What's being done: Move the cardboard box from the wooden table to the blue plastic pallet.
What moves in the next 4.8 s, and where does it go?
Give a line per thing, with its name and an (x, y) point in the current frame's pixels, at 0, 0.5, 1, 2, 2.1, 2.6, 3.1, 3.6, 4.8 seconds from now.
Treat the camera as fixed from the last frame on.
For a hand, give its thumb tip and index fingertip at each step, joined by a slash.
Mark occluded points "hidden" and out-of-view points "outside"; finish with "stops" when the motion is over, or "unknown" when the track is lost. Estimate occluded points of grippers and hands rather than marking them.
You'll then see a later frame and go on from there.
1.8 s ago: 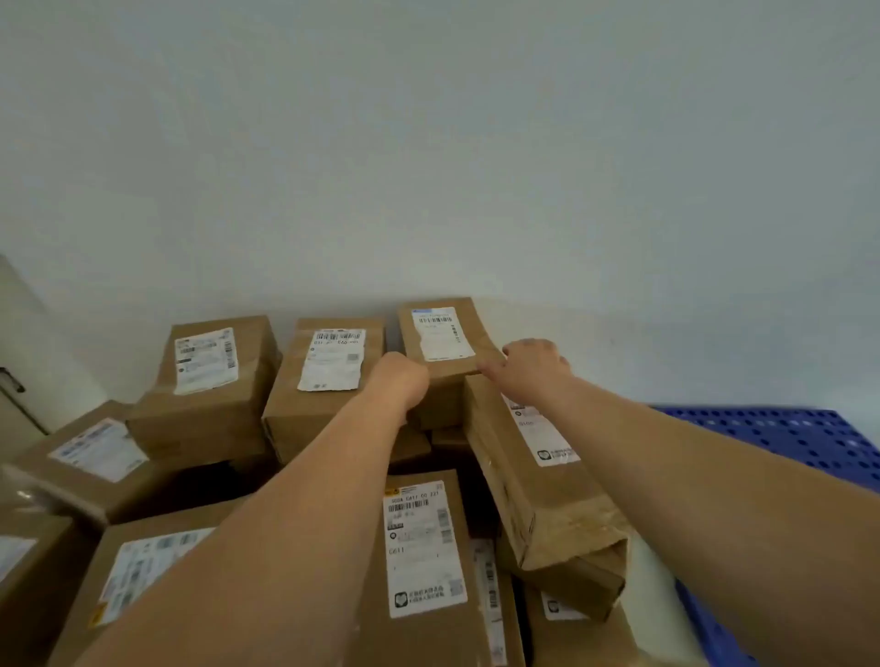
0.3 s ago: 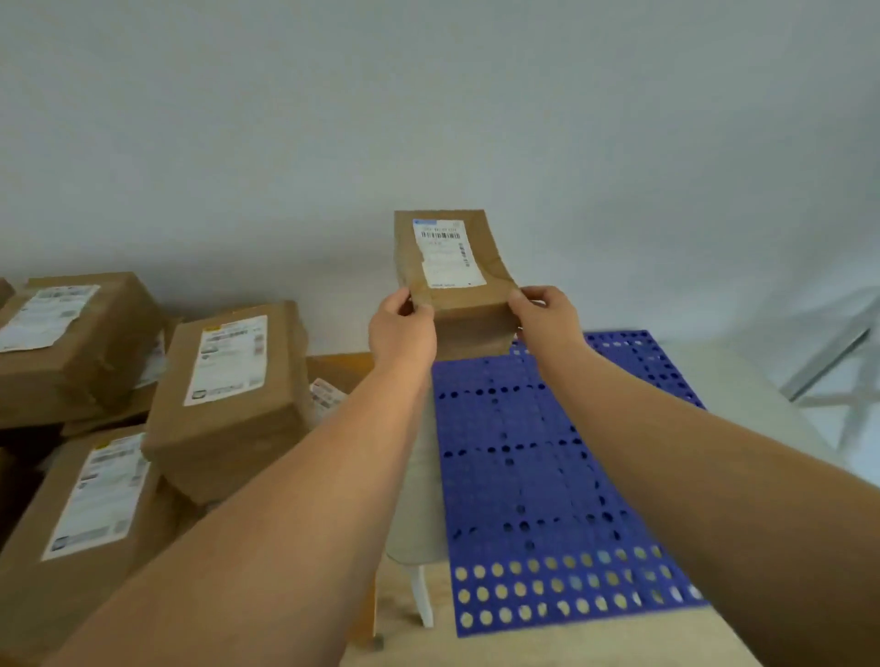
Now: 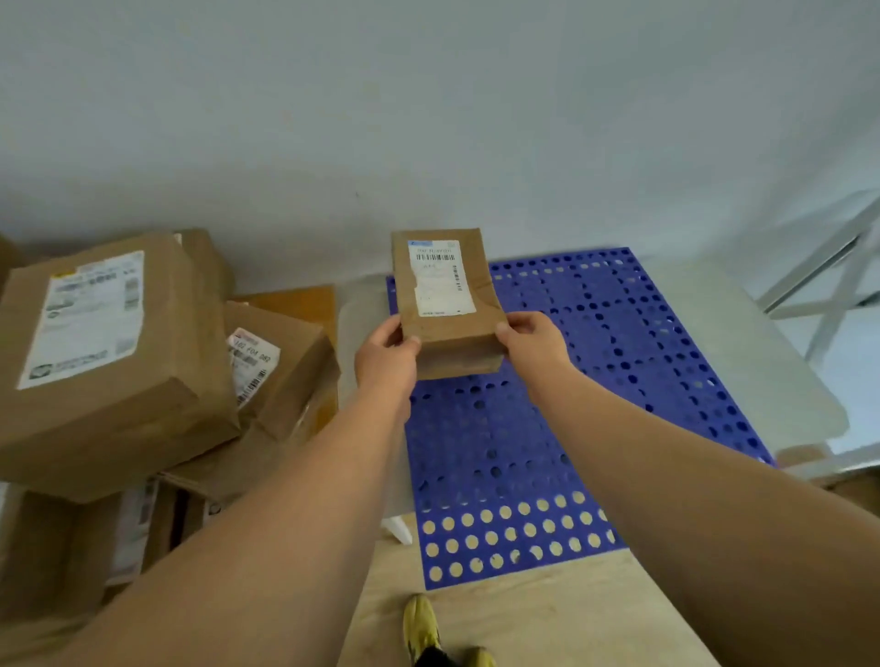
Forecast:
cardboard box with blue-marked label: (447, 300) (446, 321) stops
cardboard box with yellow-marked label: (110, 358) (110, 358) (110, 358) (108, 353) (88, 323) (16, 283) (40, 350) (190, 448) (224, 451)
cardboard box with red-marked label: (264, 392) (264, 392) (264, 392) (264, 392) (264, 392) (264, 392) (183, 427) (398, 353) (603, 279)
left hand: (417, 340)/(410, 313) (427, 382)/(412, 344) (396, 287)/(354, 233) outside/(22, 368) outside outside outside (127, 475)/(109, 459) (528, 305)/(507, 281)
right hand: (500, 323)/(504, 319) (499, 345)/(503, 337) (432, 279)/(433, 247) (107, 350)/(168, 314) (104, 345)/(163, 292) (200, 336)/(264, 327) (237, 452)/(256, 446) (441, 381)/(462, 360) (648, 287)/(644, 281)

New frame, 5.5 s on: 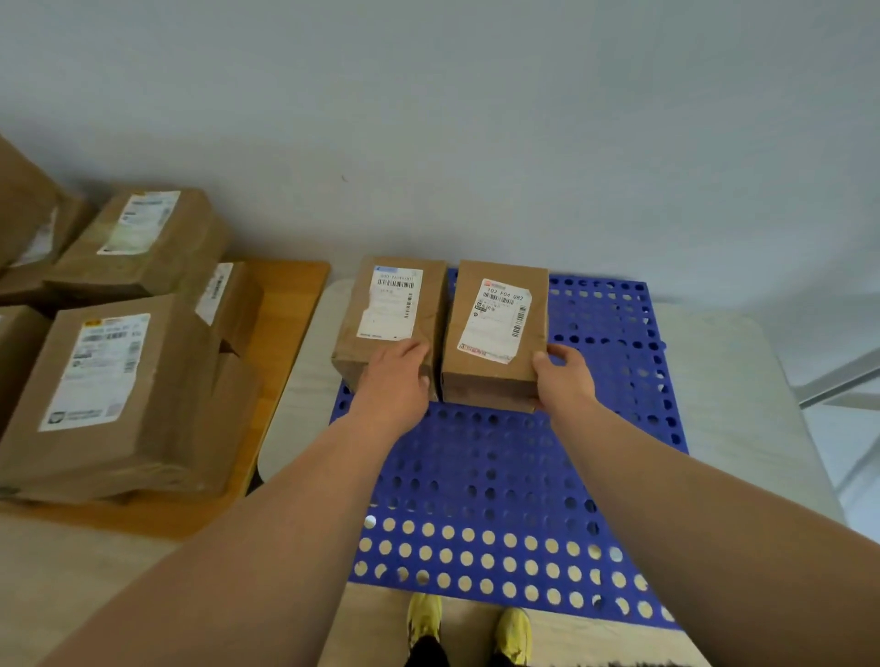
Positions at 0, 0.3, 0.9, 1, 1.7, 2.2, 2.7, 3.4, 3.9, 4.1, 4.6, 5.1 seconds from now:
cardboard box with blue-marked label: (392, 319) (392, 320) (404, 322) (407, 323) (421, 324) (417, 309) stops
cardboard box with red-marked label: (495, 331) (494, 330) (503, 327) (508, 328) (524, 331) (519, 323) stops
cardboard box with yellow-stained label: (140, 243) (140, 243) (140, 243) (140, 243) (140, 243) (140, 243) (140, 243) (133, 234) (159, 239) (160, 229) (232, 142) (625, 200)
left hand: (423, 370)/(423, 333) (427, 371)/(428, 335) (387, 343)/(349, 317) (395, 348)/(365, 318) (409, 352)/(364, 325) (368, 316)/(313, 283) (39, 349)/outside (18, 268)/(24, 246) (84, 266)/(67, 251) (76, 255)/(67, 231) (135, 155)/(102, 129) (570, 239)/(562, 182)
right hand: (538, 350)/(545, 348) (542, 345)/(549, 342) (547, 349)/(562, 336) (552, 350)/(565, 333) (572, 354)/(584, 335) (504, 288)/(526, 263) (168, 282)/(189, 243) (98, 260)/(110, 225) (131, 269)/(142, 237) (143, 262)/(157, 226) (225, 187)/(239, 158) (670, 268)/(703, 243)

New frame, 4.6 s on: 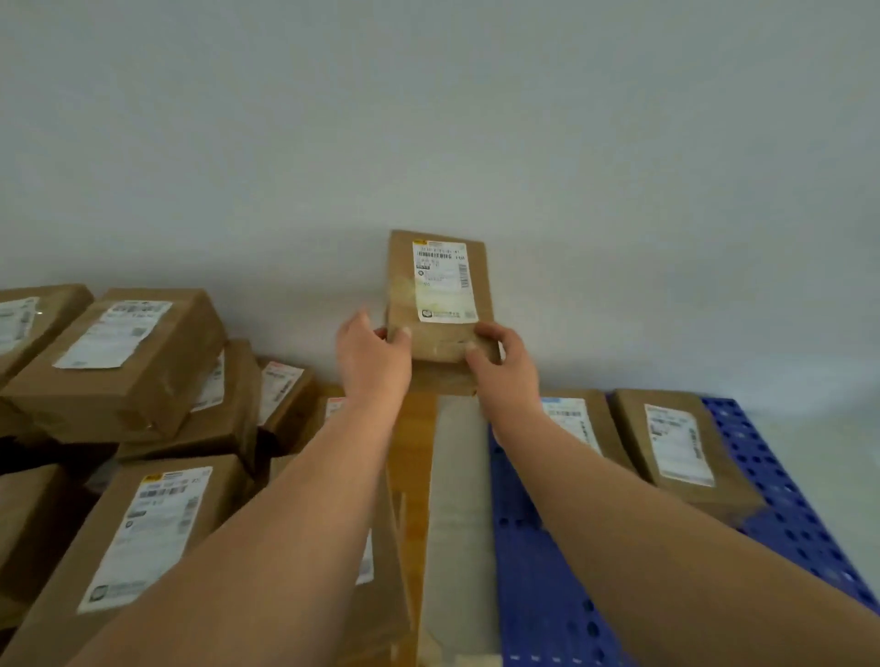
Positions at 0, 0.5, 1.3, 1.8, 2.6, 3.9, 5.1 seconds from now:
cardboard box with yellow-stained label: (441, 303) (787, 348) (763, 459) (753, 455) (769, 455) stops
left hand: (404, 322)/(364, 299) (803, 388)/(771, 342) (752, 480)/(735, 444) (735, 488)/(703, 456) (637, 464)/(588, 447) (404, 492)/(349, 463) (25, 377)/outside
right hand: (473, 345)/(480, 320) (868, 406)/(875, 383) (852, 494)/(839, 472) (833, 487)/(820, 461) (721, 480)/(705, 442) (481, 476)/(458, 427) (80, 374)/(166, 374)

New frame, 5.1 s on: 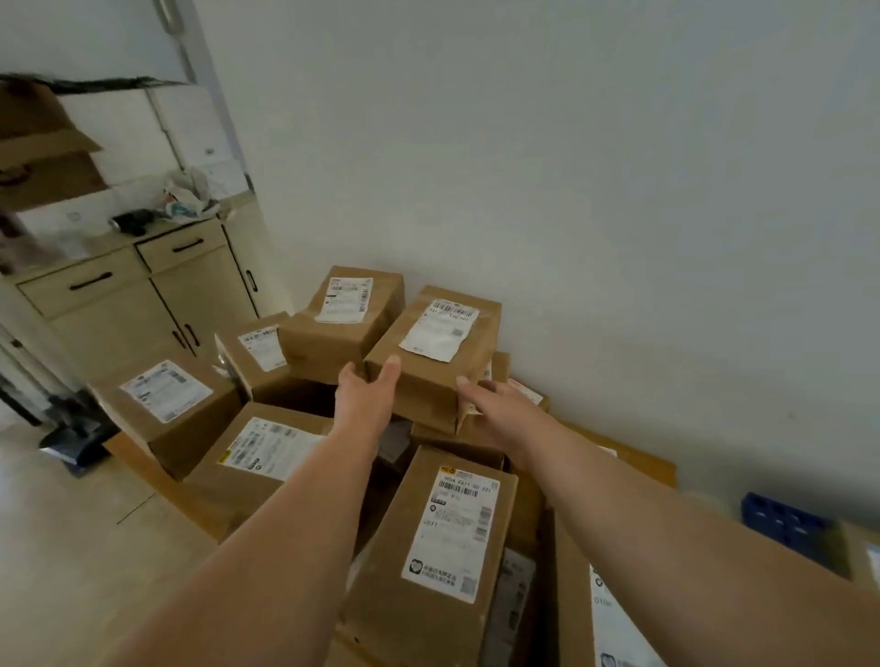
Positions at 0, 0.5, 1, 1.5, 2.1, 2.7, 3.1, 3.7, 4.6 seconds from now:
cardboard box with wrinkled white label: (436, 351) (479, 333) (452, 366) stops
cardboard box with purple-logo label: (342, 320) (342, 320) (342, 320) (347, 320) (370, 218) outside outside outside outside
left hand: (394, 355)/(352, 363) (448, 340)/(423, 344) (379, 330)/(307, 291) (317, 320)/(283, 329) (325, 263)/(293, 252) outside outside outside outside
right hand: (444, 369)/(472, 378) (497, 344)/(527, 352) (476, 370)/(506, 378) (317, 310)/(374, 337) (393, 282)/(435, 271) outside outside outside outside

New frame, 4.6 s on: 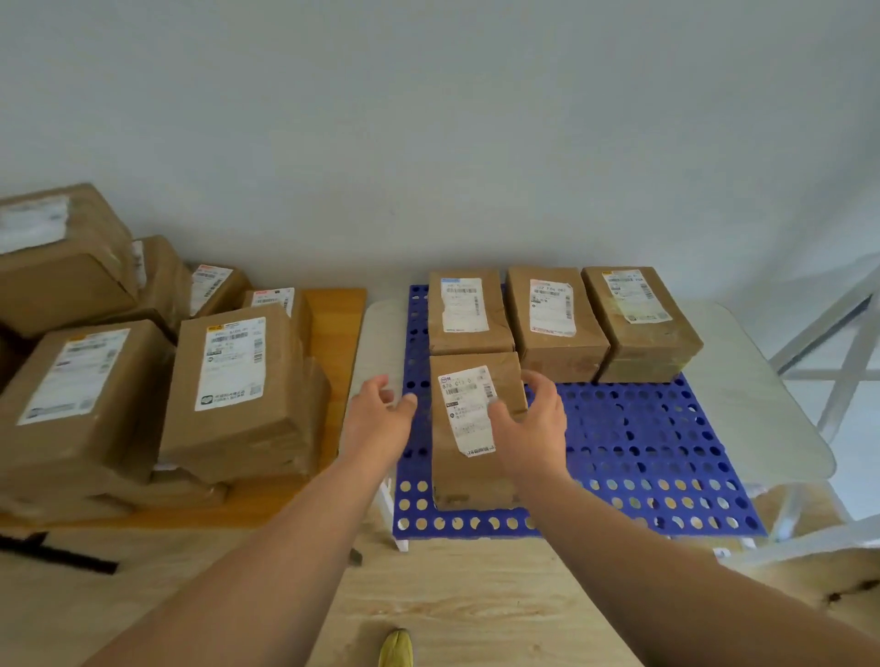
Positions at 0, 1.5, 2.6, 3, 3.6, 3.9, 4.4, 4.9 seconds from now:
cardboard box with wrinkled white label: (58, 254) (58, 254) (185, 142) (574, 304) (617, 429) (590, 427) (588, 422) (593, 417)
left hand: (412, 390)/(386, 369) outside (74, 214)/(71, 183) (536, 364)/(514, 322) (579, 450)/(561, 419) (536, 456)/(519, 415) (541, 460)/(522, 416) (534, 453)/(518, 413)
right hand: (496, 399)/(527, 367) outside (212, 187)/(256, 186) (631, 344)/(649, 336) (661, 462)/(666, 463) (631, 453)/(638, 454) (626, 444)/(637, 450) (657, 444)/(671, 442)

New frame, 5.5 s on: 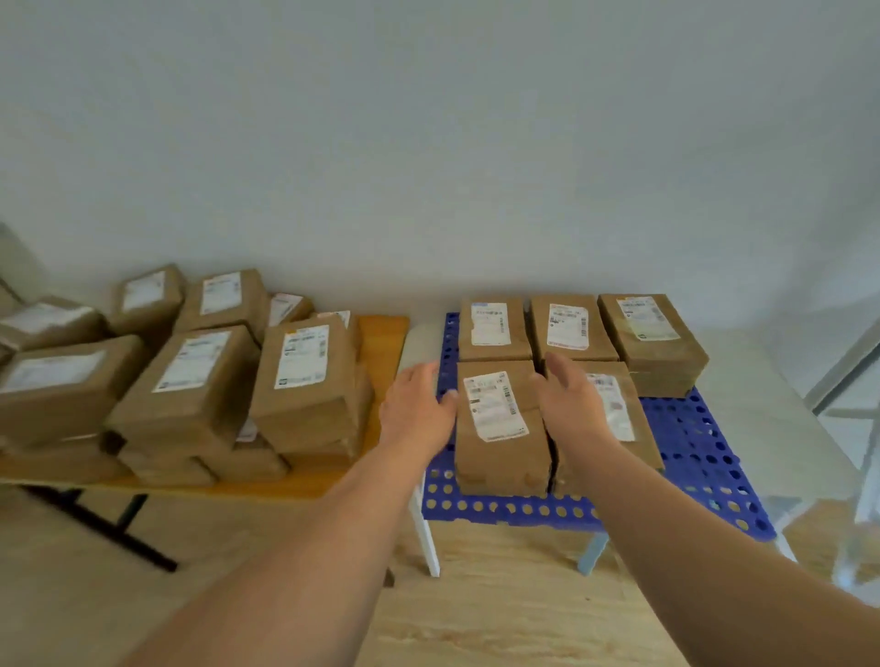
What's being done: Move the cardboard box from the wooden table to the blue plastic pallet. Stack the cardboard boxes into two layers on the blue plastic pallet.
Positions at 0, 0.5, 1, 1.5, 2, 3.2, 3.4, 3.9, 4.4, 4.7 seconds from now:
cardboard box with yellow-marked label: (305, 378) (307, 369) (429, 288) (746, 349) (681, 441) (653, 419) (653, 419) (653, 419) (653, 419) hidden
left hand: (453, 385)/(436, 354) (266, 386)/(227, 375) (381, 309)/(368, 291) (728, 373)/(714, 354) (676, 440)/(651, 405) (650, 443)/(626, 403) (609, 425)/(583, 394) (343, 416)/(324, 391) (150, 424)/(104, 416) (140, 405)/(87, 413)
right hand: (536, 370)/(551, 345) (316, 376)/(357, 362) (435, 298)/(462, 296) (834, 381)/(844, 382) (757, 454)/(766, 460) (703, 409)/(715, 389) (667, 405)/(669, 382) (377, 413)/(382, 387) (209, 399)/(241, 376) (189, 389)/(240, 382)

